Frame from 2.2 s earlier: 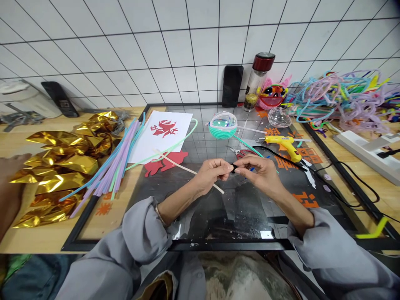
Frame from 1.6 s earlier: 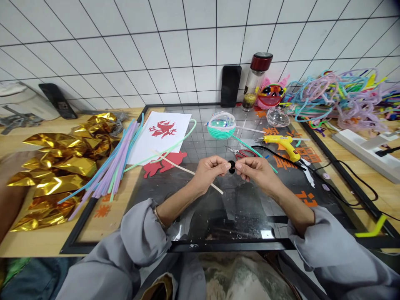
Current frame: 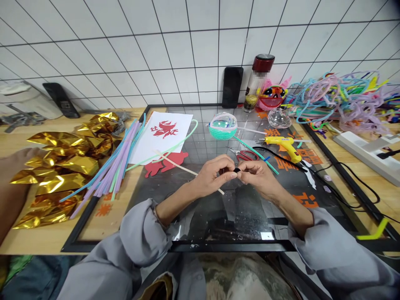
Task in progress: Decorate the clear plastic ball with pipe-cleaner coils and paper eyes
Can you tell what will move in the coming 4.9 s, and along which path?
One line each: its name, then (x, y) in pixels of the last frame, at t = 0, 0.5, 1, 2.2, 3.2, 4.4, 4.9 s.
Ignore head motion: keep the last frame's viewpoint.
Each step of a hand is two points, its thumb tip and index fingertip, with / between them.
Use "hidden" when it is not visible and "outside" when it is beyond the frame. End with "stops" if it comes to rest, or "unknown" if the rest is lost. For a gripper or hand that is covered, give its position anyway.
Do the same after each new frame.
right hand: (235, 175)/(239, 179) (236, 170)/(242, 177) (234, 175)/(241, 180) (234, 178)/(229, 174) (232, 176)/(228, 167) (234, 173)/(241, 180) (234, 171)/(242, 178)

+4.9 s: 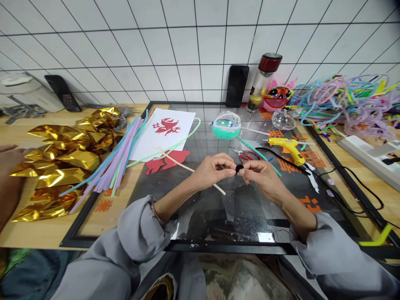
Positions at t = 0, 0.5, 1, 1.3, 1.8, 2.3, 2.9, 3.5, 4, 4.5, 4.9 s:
black pipe-cleaner coil: (239, 167) (238, 166) (238, 153) (242, 154) (241, 163) (241, 167) (238, 165) (238, 166) (241, 162) (238, 164) (238, 165)
left hand: (239, 173)/(236, 173) (235, 167)/(234, 170) (233, 163)/(238, 159) (234, 166)/(244, 160) (240, 167)/(239, 167) (236, 170)/(239, 173) (236, 168)/(238, 169) (235, 171)/(238, 175) (239, 167)/(235, 162) (241, 167)/(236, 170) (240, 167)/(236, 171)
right hand: (237, 172)/(244, 179) (237, 169)/(241, 173) (247, 164)/(244, 161) (250, 161)/(246, 157) (247, 167)/(240, 162) (240, 170)/(239, 170) (240, 170)/(239, 167) (241, 169)/(239, 170) (243, 162)/(244, 164) (241, 166)/(240, 166) (240, 165)/(240, 167)

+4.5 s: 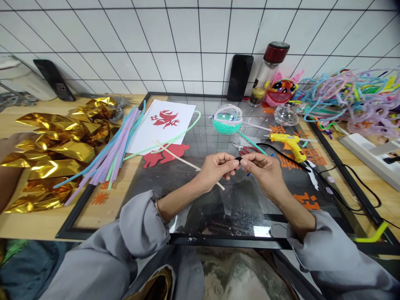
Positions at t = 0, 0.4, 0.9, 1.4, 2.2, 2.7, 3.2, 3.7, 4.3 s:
right hand: (241, 161)/(241, 162) (241, 160)/(240, 163) (241, 164)/(240, 163) (242, 163)/(239, 160) (240, 162)/(242, 164) (240, 163)/(241, 168) (240, 163)/(242, 171) stops

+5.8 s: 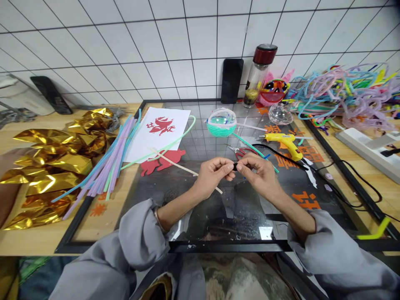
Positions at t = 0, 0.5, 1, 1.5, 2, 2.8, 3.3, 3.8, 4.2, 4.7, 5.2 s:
black pipe-cleaner coil: (235, 167) (235, 168) (236, 172) (235, 170) (233, 170) (236, 170) (238, 167) (246, 156) (254, 149) (255, 149) (248, 153)
clear plastic ball with teal pipe-cleaner wrap: (221, 122) (221, 122) (221, 122) (221, 122) (221, 122) (221, 122) (221, 122) (224, 124) (226, 127) (227, 143) (229, 151)
left hand: (236, 165)/(233, 167) (235, 165)/(233, 169) (237, 170)/(232, 174) (239, 177)/(240, 164) (239, 177)/(236, 169) (240, 178)/(236, 171) (238, 171)/(232, 158) (231, 121)/(213, 105) (233, 136)/(223, 115) (231, 160)/(229, 135) (230, 165)/(225, 145)
right hand: (237, 165)/(238, 173) (237, 167)/(240, 175) (235, 170)/(239, 177) (237, 168)/(244, 177) (236, 168)/(241, 178) (236, 169)/(241, 178) (240, 164)/(243, 173) (249, 154)/(249, 163) (257, 149)/(257, 158) (258, 150)/(257, 157) (252, 152)/(251, 158)

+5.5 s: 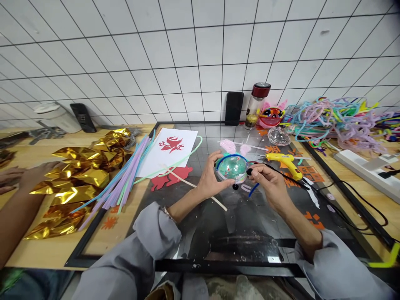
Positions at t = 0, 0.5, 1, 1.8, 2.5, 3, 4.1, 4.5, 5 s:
black pipe-cleaner coil: (249, 172) (246, 175) (242, 178) stops
clear plastic ball with teal pipe-cleaner wrap: (232, 168) (228, 161) (227, 159) (229, 156) (234, 158) stops
white paper sheet with red design: (168, 152) (168, 152) (168, 152) (168, 152) (168, 152) hidden (184, 143) (173, 123) (155, 84)
red paper cutout: (171, 178) (171, 178) (171, 178) (171, 178) (171, 178) hidden (185, 155) (212, 160) (195, 165)
light green pipe cleaner: (181, 162) (181, 162) (181, 162) (181, 162) (181, 162) hidden (164, 118) (190, 124) (167, 95)
left hand: (236, 182)/(224, 157) (232, 168)/(219, 150) (231, 164)/(218, 148) (226, 162)/(221, 152) (189, 161)/(189, 160) unknown
right hand: (253, 172)/(252, 176) (249, 174)/(248, 179) (246, 177)/(245, 179) (248, 176)/(245, 178) (248, 178)/(244, 180) (247, 179)/(243, 181) (235, 185)/(231, 177) (219, 162)/(218, 163) (207, 184)/(208, 182)

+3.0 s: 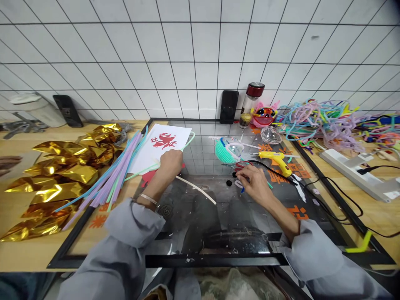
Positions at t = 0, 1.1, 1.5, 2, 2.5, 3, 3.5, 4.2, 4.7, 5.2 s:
white paper sheet with red design: hidden (175, 141) (163, 121) (147, 79) (155, 92) (158, 103) (167, 104) (219, 107) (206, 156) (201, 153)
red paper cutout: hidden (185, 147) (209, 153) (191, 158) (172, 152) (170, 156) (176, 167) (192, 193) stops
light green pipe cleaner: hidden (155, 113) (183, 120) (160, 89) (110, 144) (135, 161) stops
right hand: (240, 176)/(236, 178) (228, 180)/(225, 173) (213, 159)/(212, 160) (201, 180)/(201, 179) (215, 181)/(211, 177) (213, 188)/(208, 185) (208, 213)/(201, 208) (234, 182)/(213, 175) (230, 173)/(223, 168) (227, 174)/(221, 172)

